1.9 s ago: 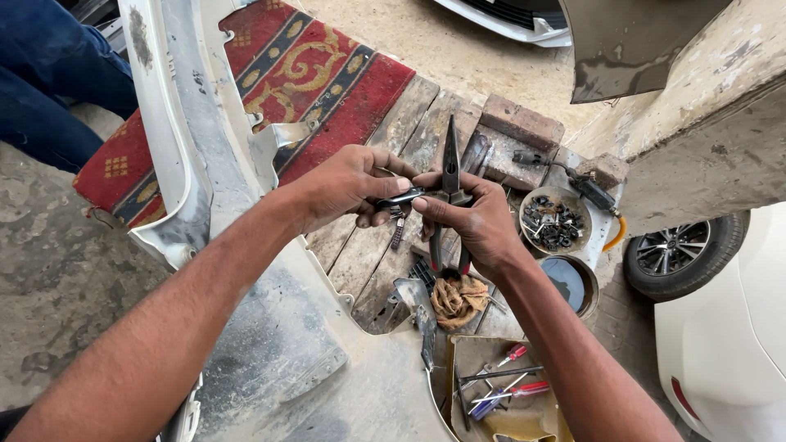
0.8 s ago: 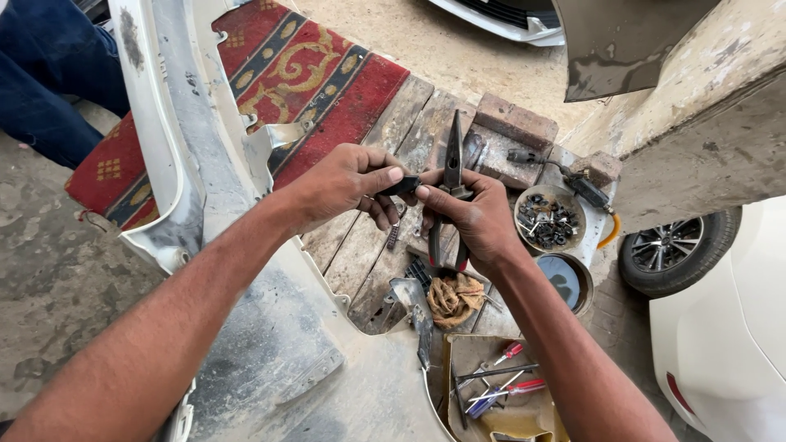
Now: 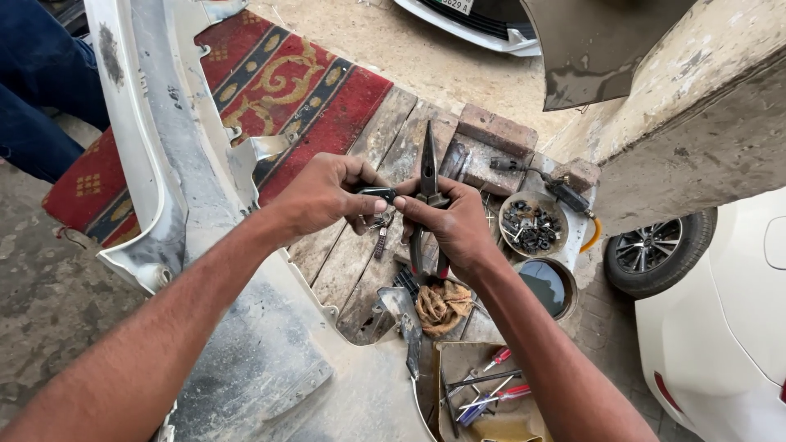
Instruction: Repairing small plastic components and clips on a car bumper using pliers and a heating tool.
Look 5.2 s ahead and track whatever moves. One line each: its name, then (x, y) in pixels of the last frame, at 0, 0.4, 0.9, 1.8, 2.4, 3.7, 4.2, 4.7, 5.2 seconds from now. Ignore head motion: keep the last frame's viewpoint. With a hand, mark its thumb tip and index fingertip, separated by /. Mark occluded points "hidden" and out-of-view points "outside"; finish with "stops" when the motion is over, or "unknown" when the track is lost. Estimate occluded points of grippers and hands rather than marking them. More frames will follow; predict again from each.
red-handled needle-nose pliers: (429, 198) (428, 197) (433, 202) (434, 201) (506, 204) (513, 235) (488, 234) (465, 239) (428, 199)
small black plastic part: (377, 193) (381, 195) (378, 194) (380, 203) (371, 184) (357, 190) (348, 171) (374, 185) (347, 174)
long thin metal wire: hidden hidden hidden hidden hidden hidden hidden (403, 195) (350, 219)
left hand: (388, 211)/(388, 190) (387, 206)/(392, 192) (386, 206)/(392, 187) (387, 200)/(396, 193) (374, 179)/(382, 176) (366, 184)/(374, 182) (372, 187)/(371, 199) (395, 198)/(402, 202) (372, 188)/(375, 189)
right hand: (394, 203)/(400, 190) (393, 203)/(399, 190) (396, 207)/(404, 194) (394, 209)/(402, 189) (502, 228)/(501, 220) (507, 238)/(509, 260) (495, 240)/(494, 263) (476, 245)/(457, 253) (412, 216)/(411, 203)

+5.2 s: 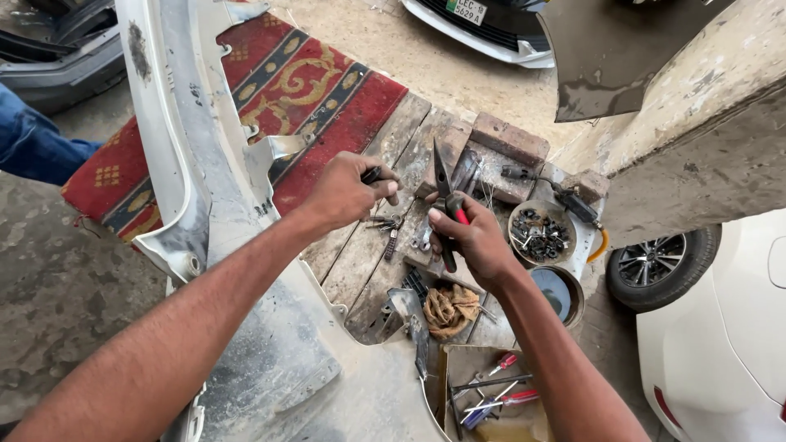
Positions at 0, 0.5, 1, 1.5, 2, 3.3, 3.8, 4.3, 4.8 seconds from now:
red-handled needle-nose pliers: (447, 203) (440, 217) (437, 224) (459, 228) (508, 232) (450, 231) (445, 229) (433, 233) (433, 244)
long thin metal wire: (372, 219) (361, 231) (352, 239) (349, 239) (353, 242) (345, 253) (346, 243) (343, 240) (358, 231)
right hand: (432, 218)/(430, 206) (428, 230)/(428, 205) (426, 240)/(426, 215) (446, 239)/(448, 228) (511, 245)/(513, 235) (442, 240)/(457, 220) (436, 244)/(440, 216) (424, 247)/(425, 219) (448, 242)/(401, 245)

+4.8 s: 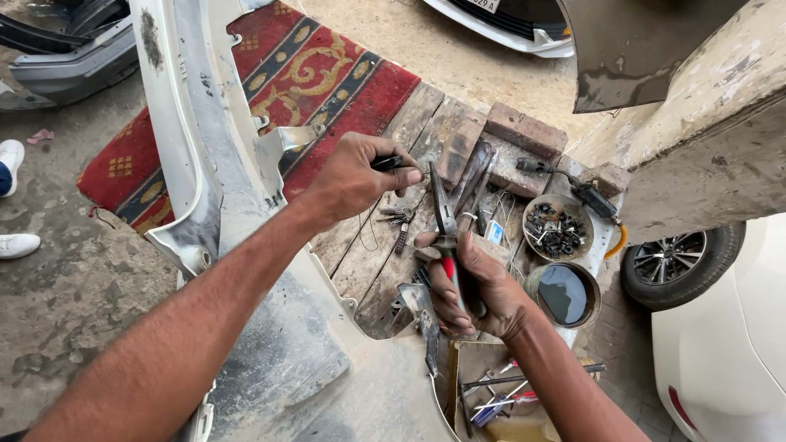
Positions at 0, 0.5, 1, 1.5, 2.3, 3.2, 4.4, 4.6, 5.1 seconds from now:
red-handled needle-nose pliers: (447, 236) (457, 219) (449, 226) (453, 223) (450, 225) (452, 222) (475, 207) (481, 209) (476, 218)
small black plastic part: (386, 162) (387, 164) (388, 167) (388, 168) (390, 175) (388, 171) (398, 171) (398, 172) (400, 177)
right hand: (463, 234)/(414, 236) (447, 240)/(453, 204) (434, 239)/(443, 205) (440, 238)/(449, 208) (436, 241)/(446, 214) (437, 236)/(440, 214) (456, 218)/(462, 195) (462, 219)/(468, 195) (461, 228)/(467, 204)

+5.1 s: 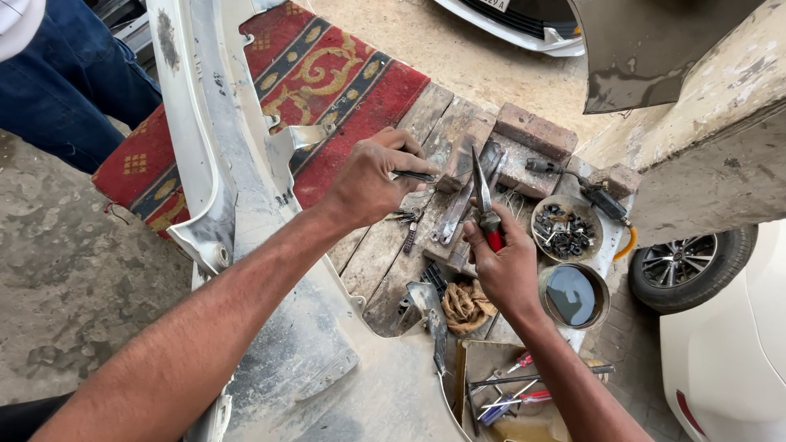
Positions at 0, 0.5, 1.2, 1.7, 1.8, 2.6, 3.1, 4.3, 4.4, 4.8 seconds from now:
small black plastic part: (413, 176) (412, 177) (416, 174) (418, 175) (417, 175) (424, 175) (421, 170) (428, 168) (427, 168) (432, 161)
left hand: (425, 189)/(434, 177) (427, 190)/(435, 177) (429, 195)/(437, 171) (432, 191)/(437, 165) (430, 189)/(434, 164) (435, 191)/(439, 169) (429, 187)/(436, 159) (431, 199)/(439, 153) (433, 188)/(441, 155) (425, 154)/(445, 155)

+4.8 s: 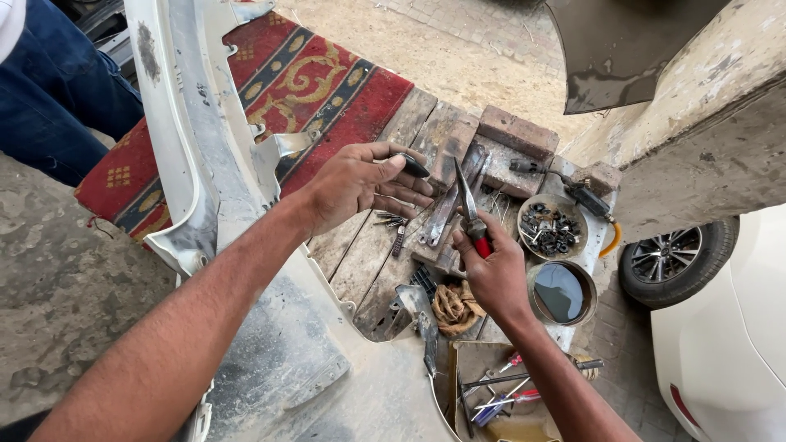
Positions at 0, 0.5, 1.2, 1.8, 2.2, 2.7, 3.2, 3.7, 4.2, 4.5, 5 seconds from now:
red-handled needle-nose pliers: (474, 226) (475, 225) (472, 226) (482, 210) (475, 210) (473, 214) (477, 218) (479, 212) stops
small black plastic part: (413, 165) (401, 173) (397, 175) (414, 197) (409, 187) (411, 187) (415, 196) (435, 211) (423, 210) (424, 209) (426, 217)
left hand: (405, 158)/(426, 159) (404, 177)/(417, 166) (405, 186)/(415, 169) (411, 196)/(422, 186) (406, 187)/(415, 177) (409, 185)/(415, 174) (409, 193)/(415, 179) (430, 211)/(446, 200) (419, 209)/(429, 196) (416, 209)/(427, 198) (421, 216)/(430, 201)
right hand: (461, 237)/(465, 214) (460, 237)/(464, 214) (457, 239)/(462, 215) (455, 220)/(463, 203) (457, 220)/(462, 201) (456, 226)/(460, 205) (459, 225)/(463, 206) (455, 212)/(460, 207) (450, 214)/(461, 208) (448, 208)/(459, 206) (436, 221)/(454, 209)

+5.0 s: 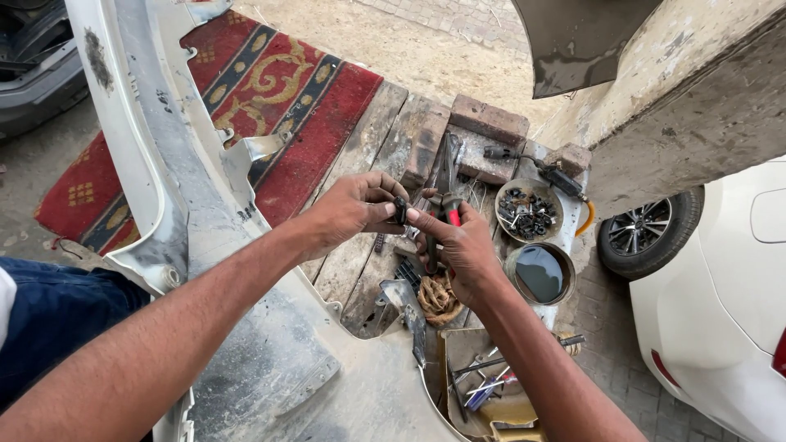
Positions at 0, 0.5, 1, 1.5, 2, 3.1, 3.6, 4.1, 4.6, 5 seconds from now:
red-handled needle-nose pliers: (448, 201) (448, 200) (451, 199) (453, 197) (449, 199) (441, 206) (442, 228) (443, 235) (432, 233) (465, 218)
small black plastic part: (399, 210) (398, 210) (399, 211) (403, 213) (405, 218) (402, 217) (384, 216) (374, 216) (363, 200) hidden
left hand: (394, 210)/(402, 194) (395, 208)/(403, 195) (396, 211)/(404, 197) (400, 214)/(406, 199) (404, 222)/(411, 205) (402, 213)/(410, 202) (395, 201)/(408, 196) (404, 205)/(396, 211) (382, 216)/(375, 215) (380, 221)/(379, 224)
right hand: (409, 213)/(426, 200) (408, 214)/(427, 198) (408, 218)/(430, 193) (410, 220)/(432, 193) (408, 228)/(427, 193) (411, 219)/(422, 210) (425, 234)/(427, 238) (425, 248)/(425, 231) (415, 241)/(417, 225) (448, 227)/(449, 212)

